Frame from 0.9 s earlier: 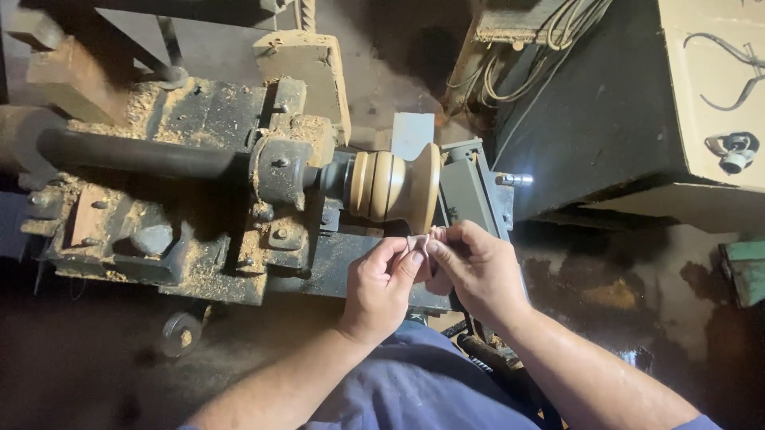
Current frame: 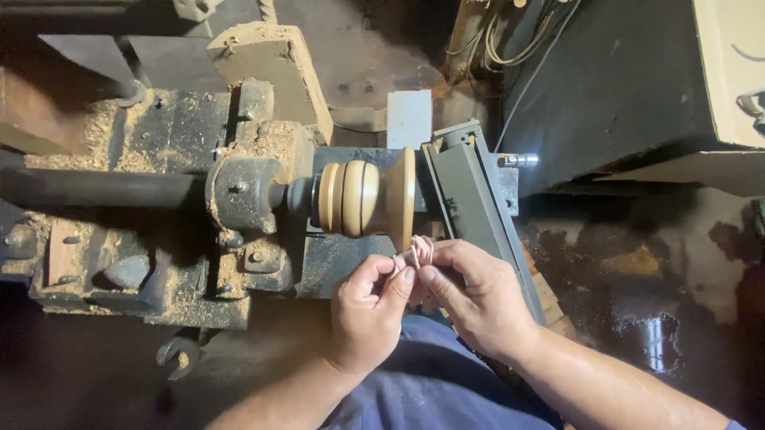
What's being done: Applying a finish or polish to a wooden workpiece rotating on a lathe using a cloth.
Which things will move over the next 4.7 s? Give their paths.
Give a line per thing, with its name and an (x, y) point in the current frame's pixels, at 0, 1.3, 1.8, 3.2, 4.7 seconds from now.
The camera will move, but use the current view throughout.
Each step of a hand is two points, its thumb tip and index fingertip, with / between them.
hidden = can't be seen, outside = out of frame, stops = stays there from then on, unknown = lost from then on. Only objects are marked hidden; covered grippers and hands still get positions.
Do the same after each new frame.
pale pink cloth: (416, 257) (421, 261) (441, 256) (567, 372) (562, 410)
left hand: (408, 272)/(401, 280) (380, 274)/(385, 266) (378, 262)/(383, 258) outside outside
right hand: (422, 274)/(422, 270) (401, 273)/(397, 260) (401, 269)/(406, 266) outside/(763, 426) (430, 343)/(425, 339)

